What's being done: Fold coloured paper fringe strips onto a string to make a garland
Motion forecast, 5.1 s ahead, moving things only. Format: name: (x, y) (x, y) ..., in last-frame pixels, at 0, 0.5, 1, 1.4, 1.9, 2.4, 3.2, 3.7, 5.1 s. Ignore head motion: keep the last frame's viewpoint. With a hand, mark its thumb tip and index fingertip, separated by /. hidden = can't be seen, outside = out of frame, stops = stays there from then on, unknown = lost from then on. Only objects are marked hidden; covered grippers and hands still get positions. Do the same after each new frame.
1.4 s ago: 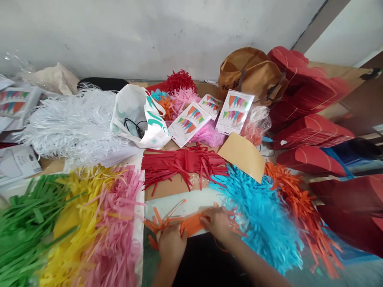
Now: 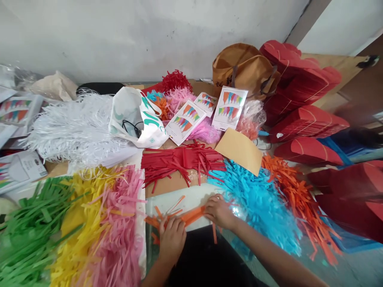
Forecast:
left hand: (183, 225)/(186, 224) (181, 218)/(182, 223) (185, 218)/(190, 219) (189, 220)/(191, 217) (185, 219)/(189, 218) (182, 220)/(184, 221) (184, 220)/(191, 217) (186, 219)/(190, 219) (190, 221)/(194, 220)
right hand: (203, 215)/(204, 215) (202, 210)/(207, 211) (201, 216)/(200, 215) (196, 216)/(199, 217) (196, 215)/(197, 214) (202, 212)/(204, 211) (198, 211)/(197, 214) (198, 215)/(197, 215) (196, 217)/(198, 219)

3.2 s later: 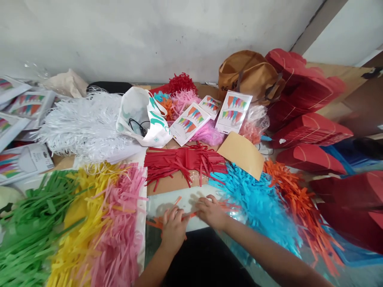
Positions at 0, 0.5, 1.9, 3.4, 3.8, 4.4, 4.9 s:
orange paper fringe strip: (190, 215) (193, 217) (195, 217) hidden (173, 250) (170, 275) outside
right hand: (198, 212)/(197, 215) (199, 215)/(197, 216) (196, 217)/(199, 220) (186, 214)/(182, 212) (182, 227)/(179, 228) (180, 250)/(182, 256) (116, 284)/(121, 276)

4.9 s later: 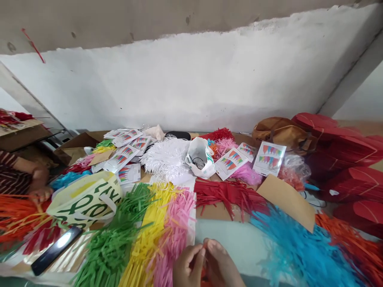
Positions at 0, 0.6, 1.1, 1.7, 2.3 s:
orange paper fringe strip: (205, 267) (191, 278) (188, 265) (189, 252) (188, 243)
left hand: (203, 251)/(206, 250) (192, 257)/(194, 258) (191, 257)/(191, 256) (190, 242)/(192, 246) (188, 233)/(189, 235)
right hand: (209, 245)/(206, 248) (195, 252)/(194, 258) (194, 252)/(196, 256) (195, 236)/(195, 243) (192, 228)/(190, 231)

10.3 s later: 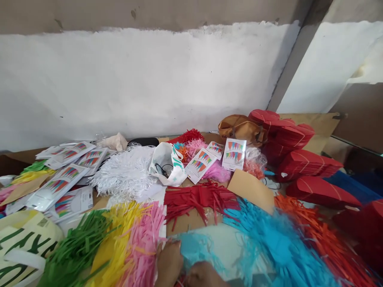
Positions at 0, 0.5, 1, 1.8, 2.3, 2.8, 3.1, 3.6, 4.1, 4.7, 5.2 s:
light blue paper fringe strip: (194, 249) (191, 248) (210, 254) (207, 260) (207, 253) (203, 258) (204, 256) (207, 255) (214, 251) (208, 250) (208, 248)
left hand: (174, 253)/(182, 242) (171, 255)/(180, 237) (198, 270)/(200, 257) (195, 274)/(203, 263) (218, 279)/(219, 267) unknown

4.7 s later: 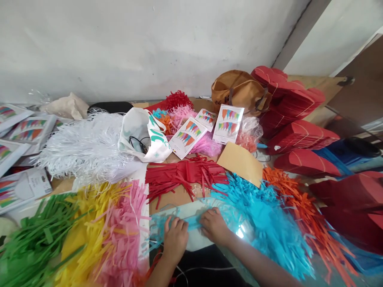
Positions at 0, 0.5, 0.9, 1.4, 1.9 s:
left hand: (185, 228)/(190, 224) (183, 220)/(182, 226) (184, 220)/(187, 219) (189, 222)/(190, 224) (184, 226)/(186, 227)
right hand: (201, 228)/(200, 224) (201, 217)/(204, 219) (202, 215)/(203, 213) (197, 221)/(197, 219) (205, 218)/(208, 219)

